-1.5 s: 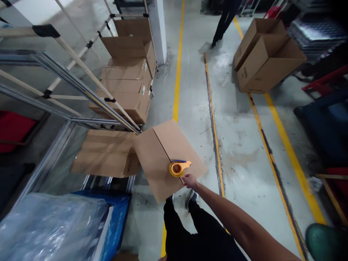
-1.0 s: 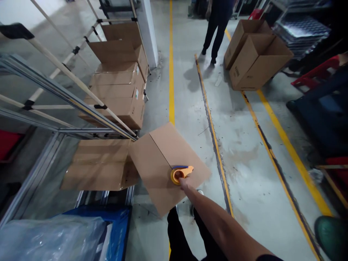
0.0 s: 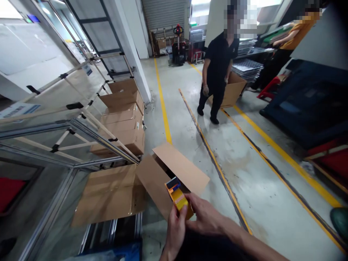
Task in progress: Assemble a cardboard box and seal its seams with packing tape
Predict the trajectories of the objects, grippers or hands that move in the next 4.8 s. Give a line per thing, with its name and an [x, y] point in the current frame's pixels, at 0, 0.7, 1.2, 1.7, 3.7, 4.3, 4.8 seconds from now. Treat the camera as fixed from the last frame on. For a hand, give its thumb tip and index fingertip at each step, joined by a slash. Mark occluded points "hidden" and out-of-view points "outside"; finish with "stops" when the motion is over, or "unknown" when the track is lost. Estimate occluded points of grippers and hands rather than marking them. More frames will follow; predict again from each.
orange and blue tape dispenser: [177, 196] [197, 203] [203, 205] [209, 208] [221, 218] [221, 217] [222, 215]
left hand: [186, 205]/[186, 199] [202, 218]/[200, 207] [209, 219]/[205, 211] [213, 222]/[211, 216] [222, 230]/[222, 229] [221, 228]/[221, 228] unknown
right hand: [186, 220]/[183, 199] [202, 207]/[200, 212] [209, 205]/[210, 212] [215, 209]/[215, 216] [231, 224]/[224, 225] stops

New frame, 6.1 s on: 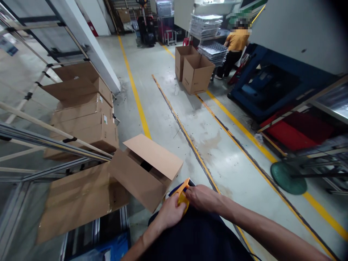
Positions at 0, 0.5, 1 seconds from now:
orange and blue tape dispenser: [183, 194] [180, 193] [170, 197]
left hand: [182, 203]/[182, 205] [180, 200]/[182, 199] [161, 191]/[171, 203]
right hand: [191, 199]/[190, 200] [186, 194]/[189, 197] [174, 194]/[168, 187]

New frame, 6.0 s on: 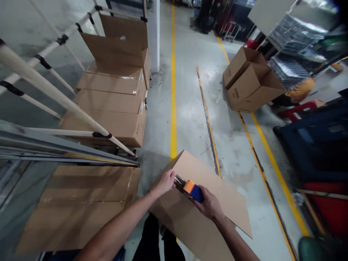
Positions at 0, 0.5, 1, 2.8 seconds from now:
orange and blue tape dispenser: [194, 191] [187, 178] [190, 173] [183, 186]
brown cardboard box: [201, 207] [201, 207] [201, 207] [202, 197]
right hand: [195, 198]/[197, 187] [188, 184]/[189, 177] [188, 172]/[190, 167] [182, 189]/[188, 179]

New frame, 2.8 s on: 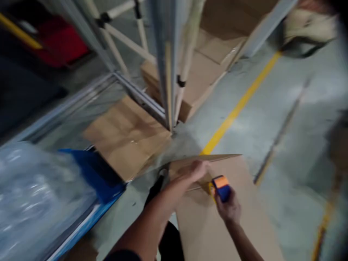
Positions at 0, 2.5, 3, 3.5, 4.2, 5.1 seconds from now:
orange and blue tape dispenser: [220, 188] hidden [216, 162] [216, 166] [217, 169] [223, 174]
brown cardboard box: [220, 214] hidden hidden [212, 213] [216, 214] [211, 217]

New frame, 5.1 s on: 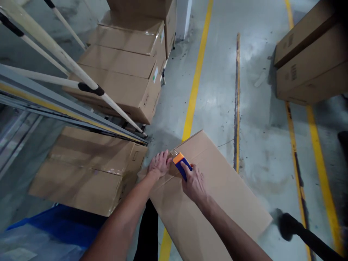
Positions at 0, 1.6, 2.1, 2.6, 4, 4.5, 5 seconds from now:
orange and blue tape dispenser: [182, 165] outside outside outside outside outside outside
brown cardboard box: [204, 203] [193, 182] [196, 186] [199, 190] [232, 212] [241, 208] [256, 222]
right hand: [183, 177]/[182, 163] outside outside outside outside outside outside

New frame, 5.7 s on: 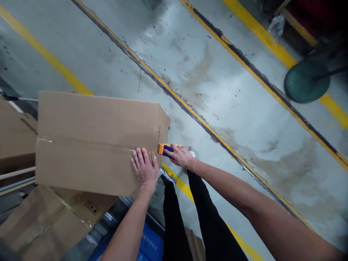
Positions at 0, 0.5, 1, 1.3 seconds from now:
orange and blue tape dispenser: [167, 151] [188, 154] [241, 186] [230, 188]
brown cardboard box: [101, 145] [92, 150] [100, 148] [101, 145]
left hand: [155, 157]/[143, 149] [153, 160]/[142, 151] [157, 171]/[161, 158] [161, 159]/[163, 150]
right hand: [170, 158]/[165, 151] [178, 157]/[178, 155] [243, 190]/[237, 187] [234, 195]/[229, 185]

